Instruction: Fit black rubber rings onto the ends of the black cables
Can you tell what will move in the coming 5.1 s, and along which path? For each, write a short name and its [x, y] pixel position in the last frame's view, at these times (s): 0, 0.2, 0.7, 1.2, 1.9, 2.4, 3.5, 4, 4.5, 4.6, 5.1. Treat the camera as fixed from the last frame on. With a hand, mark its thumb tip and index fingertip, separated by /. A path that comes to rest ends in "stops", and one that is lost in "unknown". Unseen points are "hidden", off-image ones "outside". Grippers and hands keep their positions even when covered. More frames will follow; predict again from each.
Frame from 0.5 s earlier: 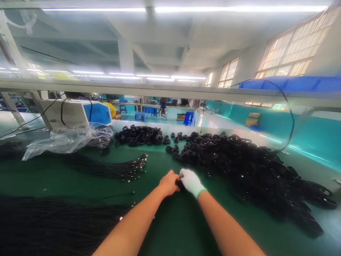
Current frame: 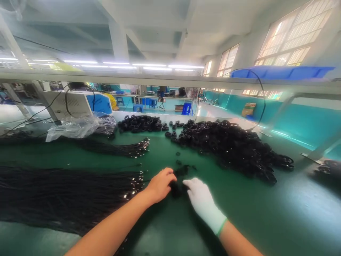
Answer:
left hand: [167, 189]/[176, 183] [158, 190]/[165, 187] [160, 195]/[166, 194] [166, 196]/[169, 196] [170, 211]/[171, 213] [159, 198]/[163, 200] [163, 190]/[165, 189] [162, 195]/[160, 201] unknown
right hand: [192, 188]/[185, 183] [201, 194]/[193, 186] [198, 196]/[194, 189] [185, 198]/[181, 194] [178, 212]/[177, 219] [182, 230]/[186, 237] [168, 193]/[170, 198] [169, 199]/[166, 196] [169, 192]/[170, 193] [168, 192]/[170, 194] [167, 194]/[168, 198]

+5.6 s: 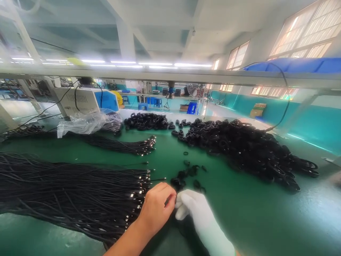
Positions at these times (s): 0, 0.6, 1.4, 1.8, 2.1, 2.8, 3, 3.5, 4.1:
black rubber ring: [176, 197] [184, 230] stops
black rubber ring: [174, 198] [172, 219] stops
left hand: [170, 195]/[176, 200] [162, 199]/[165, 207] [174, 193]/[179, 193] [176, 186]/[176, 191] [182, 189]/[181, 194] [176, 186]/[180, 188] [175, 184]/[179, 187] [178, 184]/[181, 187] [166, 190]/[168, 192]
right hand: [180, 195]/[177, 204] [192, 204]/[193, 211] [194, 186]/[190, 182] [190, 186]/[186, 184] [183, 193]/[182, 194] [195, 188]/[197, 197] [195, 188]/[191, 187] [197, 185]/[192, 182] [191, 191]/[188, 195]

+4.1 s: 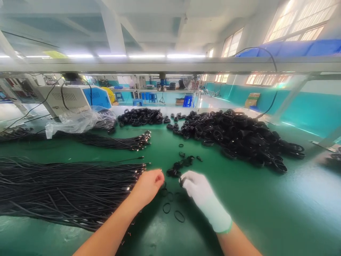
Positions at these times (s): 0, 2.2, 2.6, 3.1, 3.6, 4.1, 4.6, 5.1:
left hand: [161, 181]/[163, 183] [161, 203]/[165, 204] [167, 171]/[169, 169] [169, 161]/[167, 162] [167, 163]/[165, 164] [166, 178]/[164, 179] [162, 181]/[165, 182] [171, 165]/[172, 167]
right hand: [185, 180]/[182, 184] [192, 188]/[190, 189] [190, 173]/[188, 176] [174, 167]/[174, 157] [178, 160]/[176, 154] [178, 181]/[172, 175] [184, 178]/[178, 176] [189, 169]/[184, 167]

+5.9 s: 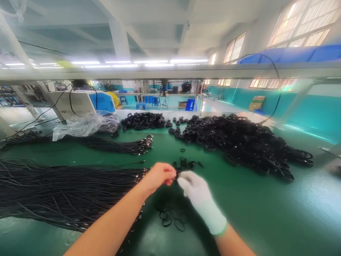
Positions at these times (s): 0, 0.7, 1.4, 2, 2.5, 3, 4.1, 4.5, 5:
black rubber ring: hidden hidden hidden hidden [175, 180] [167, 176] hidden hidden hidden
left hand: [174, 174]/[175, 176] [183, 180]/[183, 181] [175, 176]/[174, 180] [178, 180]/[179, 180] [176, 183]/[174, 183] [163, 175]/[163, 175] [173, 174]/[175, 173] [178, 177]/[176, 177] [173, 178]/[173, 181]
right hand: [182, 179]/[181, 181] [186, 181]/[184, 190] [185, 179]/[183, 182] [191, 177]/[188, 183] [185, 176]/[183, 178] [190, 177]/[188, 181] [192, 178]/[187, 176] [184, 177]/[182, 176] [188, 175]/[186, 177]

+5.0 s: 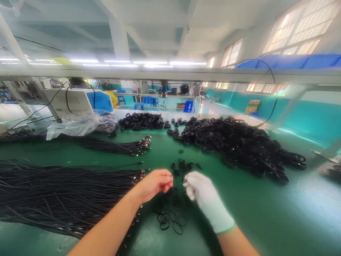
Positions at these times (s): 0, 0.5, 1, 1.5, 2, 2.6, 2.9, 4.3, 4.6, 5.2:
left hand: [172, 179]/[172, 183] [176, 174]/[179, 176] [178, 187]/[181, 190] [185, 195]/[191, 196] [186, 198]/[187, 201] [184, 177]/[185, 182] [183, 187]/[185, 191] [189, 178]/[189, 178] [192, 178]/[191, 179] [189, 178]/[192, 180]
right hand: [187, 177]/[186, 179] [192, 177]/[190, 182] [202, 189]/[203, 194] [203, 187]/[210, 195] [203, 192]/[203, 198] [202, 181]/[202, 186] [207, 200]/[207, 205] [191, 181]/[190, 177] [192, 179]/[192, 179] [207, 186]/[208, 191]

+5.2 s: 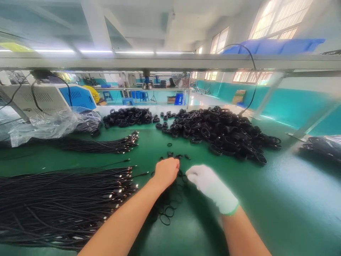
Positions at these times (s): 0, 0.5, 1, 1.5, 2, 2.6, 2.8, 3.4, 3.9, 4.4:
small clump of black rubber rings: hidden [177, 172] [177, 174] [185, 165] hidden hidden hidden hidden hidden hidden
left hand: [176, 171]/[179, 172] [179, 170]/[179, 169] [169, 176]/[170, 176] [171, 162]/[171, 164] [178, 175]/[182, 177] [181, 171]/[183, 174] [178, 173]/[182, 175] [168, 176]/[172, 180] [153, 171]/[156, 174] [164, 165]/[167, 165]
right hand: [192, 177]/[193, 181] [184, 172]/[181, 172] [179, 175]/[180, 179] [191, 161]/[188, 161] [197, 183]/[192, 184] [189, 176]/[186, 174] [185, 175]/[183, 177] [176, 178]/[174, 183] [186, 167]/[185, 172] [187, 170]/[183, 173]

